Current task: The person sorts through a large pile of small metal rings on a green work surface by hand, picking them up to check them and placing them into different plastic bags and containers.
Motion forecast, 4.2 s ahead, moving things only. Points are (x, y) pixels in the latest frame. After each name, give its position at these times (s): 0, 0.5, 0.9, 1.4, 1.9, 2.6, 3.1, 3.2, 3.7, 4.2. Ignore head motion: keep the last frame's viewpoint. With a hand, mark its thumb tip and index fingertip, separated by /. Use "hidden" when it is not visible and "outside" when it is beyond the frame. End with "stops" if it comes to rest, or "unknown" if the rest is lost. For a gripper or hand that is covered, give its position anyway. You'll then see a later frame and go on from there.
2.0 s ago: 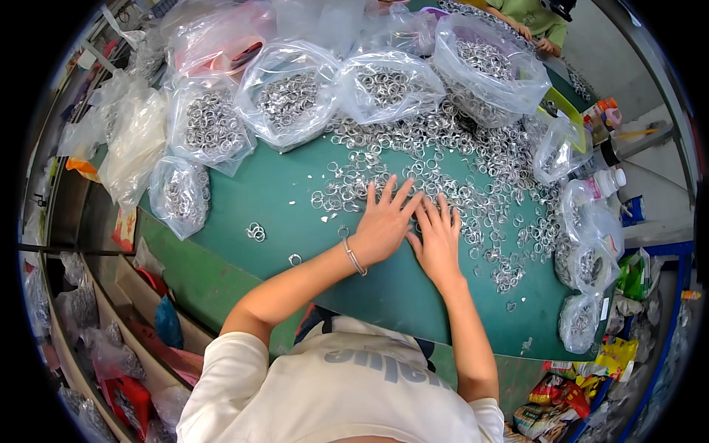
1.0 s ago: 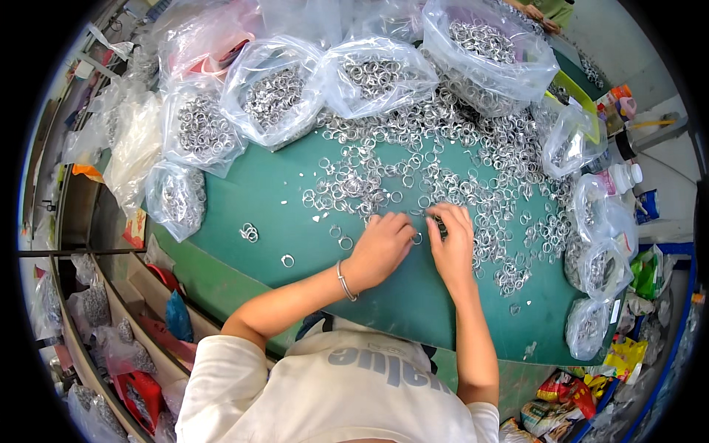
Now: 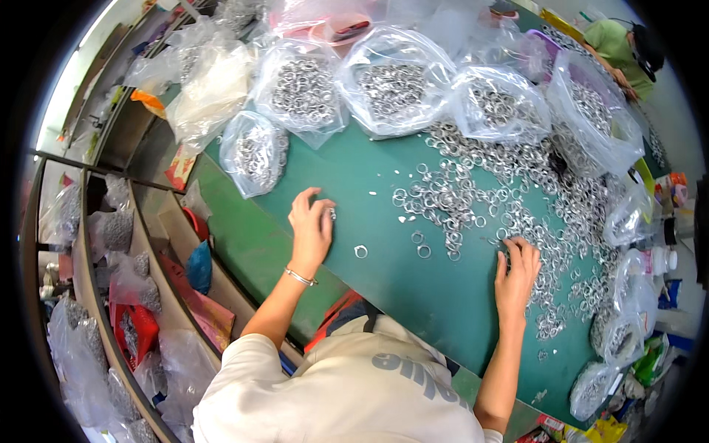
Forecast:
small silver ring: hidden hidden hidden hidden hidden hidden hidden hidden (410, 214) (620, 73)
left hand: (326, 213)/(331, 204) (368, 225)/(376, 207) (476, 229)/(477, 219) (451, 278)/(466, 276) (345, 219)/(360, 210) (372, 225)/(387, 200) (405, 218)/(409, 209) (409, 220)/(412, 212) (414, 211)/(412, 207) (620, 68)/(615, 70)
right hand: (503, 256)/(508, 243) (503, 242)/(506, 233) (500, 258)/(503, 252) (458, 296)/(462, 292) (424, 274)/(424, 257) (462, 236)/(465, 222) (472, 255)/(479, 240) (475, 262)/(482, 248) (480, 278)/(487, 266) (480, 282)/(486, 270)

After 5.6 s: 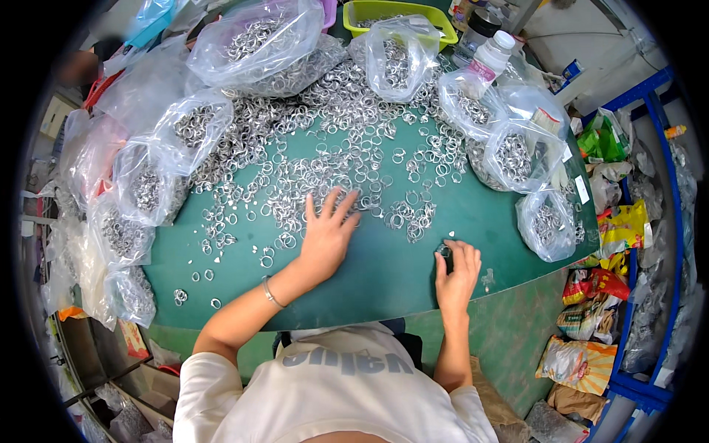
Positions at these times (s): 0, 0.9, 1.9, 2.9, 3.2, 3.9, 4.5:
silver ring with ornament: hidden hidden hidden (336, 235) (290, 188) (219, 71) (258, 206)
left hand: (351, 230)/(358, 213) (319, 235)/(336, 210) (307, 251)/(310, 235) (330, 241)/(343, 237) (285, 186)/(297, 186) (202, 61)/(230, 44) (253, 208)/(264, 190)
right hand: (435, 256)/(445, 241) (405, 218)/(409, 201) (361, 216)/(359, 204) (343, 239)/(340, 228) (359, 228)/(355, 218) (359, 238)/(355, 230) (352, 251)/(347, 247)

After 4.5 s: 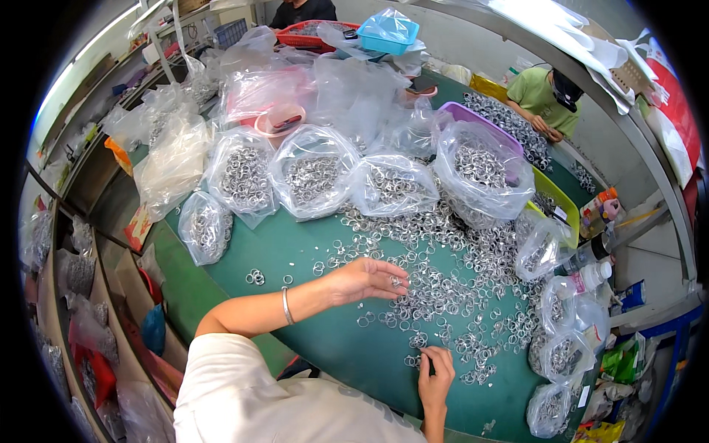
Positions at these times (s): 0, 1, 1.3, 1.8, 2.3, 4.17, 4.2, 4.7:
bunch of silver rings: hidden hidden (418, 306) (380, 262) hidden hidden hidden hidden
left hand: (393, 281)/(407, 273) (376, 279)/(391, 253) (407, 316)/(423, 297) (375, 267)/(387, 252) (375, 301)/(386, 290) (399, 356)/(398, 351) (398, 356)/(399, 351) (399, 364)/(406, 362)
right hand: (423, 356)/(423, 351) (438, 350)/(446, 338) (428, 323)/(435, 307) (471, 345)/(477, 339) (433, 358)/(439, 347) (402, 352)/(414, 334) (401, 354)/(411, 336) (398, 369)/(407, 346)

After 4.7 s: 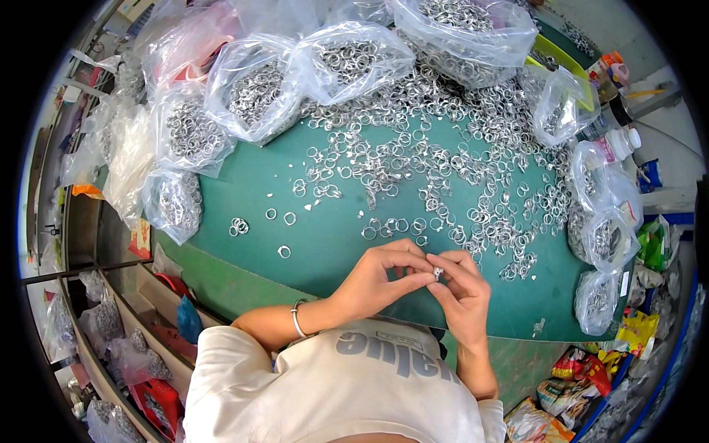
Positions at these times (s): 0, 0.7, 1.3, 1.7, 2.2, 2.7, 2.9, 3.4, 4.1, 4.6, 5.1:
silver metal ring: (436, 272) (427, 264) (411, 207) hidden hidden hidden hidden hidden hidden hidden hidden
silver metal ring: (440, 274) (459, 271) (475, 281) (488, 301) (456, 290) (449, 287) (447, 286) (441, 284) (437, 279) (438, 288) (428, 291)
left hand: (425, 279)/(431, 274) (420, 268)/(423, 268) (403, 221)/(404, 189) (426, 254)/(439, 227) (435, 286)/(444, 267) (444, 294)/(458, 282) (446, 301)/(460, 291) (433, 285)/(443, 268) (428, 286)/(439, 269) (426, 295)/(442, 272) (423, 303)/(435, 295)
right hand: (425, 284)/(428, 254) (458, 275)/(455, 260) (469, 290)/(469, 264) (479, 308)/(481, 281) (450, 297)/(460, 281) (501, 268)/(516, 258) (513, 245)/(516, 240) (469, 263)/(483, 253) (488, 265)/(490, 263) (449, 277)/(452, 272) (484, 243)/(489, 232)

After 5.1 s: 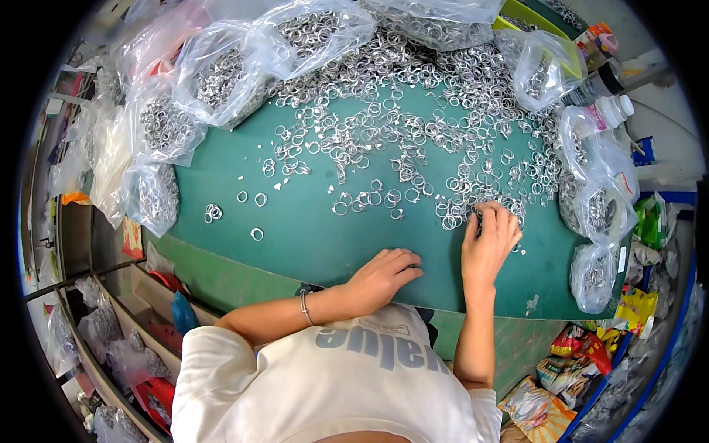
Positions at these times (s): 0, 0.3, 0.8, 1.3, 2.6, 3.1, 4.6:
left hand: (406, 282)/(418, 272) (402, 258)/(410, 241) (370, 203)/(372, 194) (358, 185)/(357, 183) (410, 260)/(413, 253) (398, 229)/(405, 219) (407, 204)/(412, 187)
right hand: (468, 215)/(473, 203) (439, 203)/(448, 189) (429, 220)/(430, 214) (428, 230)/(427, 224) (423, 182)/(426, 166) (417, 184)/(423, 169) (440, 207)/(445, 189)

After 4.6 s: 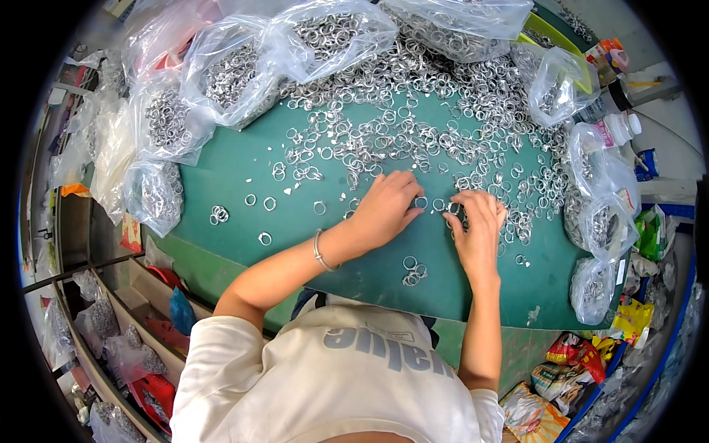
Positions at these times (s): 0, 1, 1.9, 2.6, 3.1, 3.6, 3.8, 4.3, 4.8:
left hand: (416, 213)/(422, 197) (387, 232)/(393, 215) (389, 220)/(397, 201) (451, 283)/(468, 275) (442, 239)/(455, 213) (456, 232)/(467, 220) (451, 233)/(459, 224) (447, 257)/(457, 251) (464, 287)/(477, 278)
right hand: (448, 217)/(454, 200) (445, 220)/(449, 209) (445, 238)/(450, 223) (493, 257)/(501, 245) (470, 269)/(481, 252) (462, 280)/(475, 268) (475, 260)/(487, 249) (473, 258)/(481, 251) (527, 233)/(534, 227)

